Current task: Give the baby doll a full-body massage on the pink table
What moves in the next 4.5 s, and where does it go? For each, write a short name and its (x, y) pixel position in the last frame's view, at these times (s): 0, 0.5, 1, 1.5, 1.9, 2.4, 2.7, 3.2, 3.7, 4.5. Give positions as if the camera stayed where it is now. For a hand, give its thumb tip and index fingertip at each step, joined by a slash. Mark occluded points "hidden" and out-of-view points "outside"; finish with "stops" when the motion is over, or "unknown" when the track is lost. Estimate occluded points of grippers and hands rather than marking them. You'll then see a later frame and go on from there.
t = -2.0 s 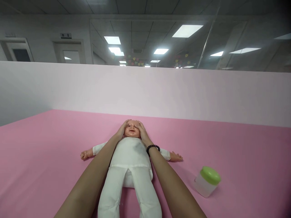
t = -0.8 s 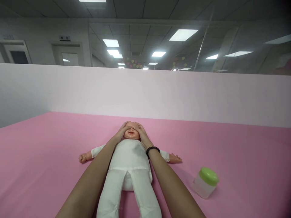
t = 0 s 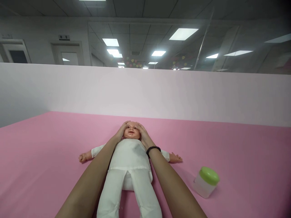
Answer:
left hand: (130, 125)/(130, 121) (131, 126)/(130, 121) (130, 125)/(130, 122) (130, 125)/(131, 121) (131, 125)/(130, 122) (130, 127)/(129, 121) (131, 138)/(128, 120) stops
right hand: (135, 126)/(136, 123) (135, 126)/(137, 123) (135, 126)/(136, 123) (135, 125)/(137, 123) (133, 126)/(136, 123) (134, 128)/(135, 123) (134, 136)/(137, 123) stops

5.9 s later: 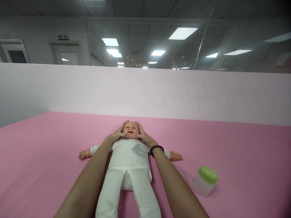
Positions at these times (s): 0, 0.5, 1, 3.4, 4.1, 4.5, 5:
translucent bottle with green cap: (205, 181) (205, 181) (205, 181) (172, 183) (189, 178) stops
left hand: (130, 136)/(129, 120) (129, 136)/(129, 121) (125, 124)/(127, 121) (141, 138)/(158, 148) (135, 138)/(149, 136) unknown
right hand: (132, 136)/(135, 122) (132, 135)/(135, 122) (137, 125)/(137, 122) (162, 140)/(158, 141) (155, 138)/(159, 130) unknown

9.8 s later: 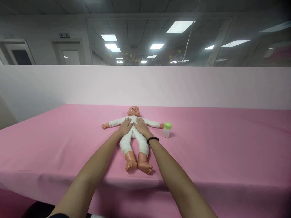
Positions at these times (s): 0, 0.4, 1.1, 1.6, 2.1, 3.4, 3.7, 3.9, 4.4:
translucent bottle with green cap: (167, 130) (167, 130) (167, 130) (174, 132) stops
left hand: (132, 123)/(132, 119) (131, 122)/(128, 125) (125, 124)/(125, 120) (110, 123)/(107, 120) (116, 116)/(113, 114) (119, 117)/(118, 114) (115, 117)/(113, 114) (127, 124)/(126, 119) (113, 118)/(111, 116)
right hand: (134, 123)/(136, 119) (134, 123)/(137, 123) (143, 122)/(142, 120) (159, 127)/(160, 123) (152, 116)/(159, 113) (152, 118)/(153, 114) (155, 118)/(157, 116) (143, 125)/(143, 119) unknown

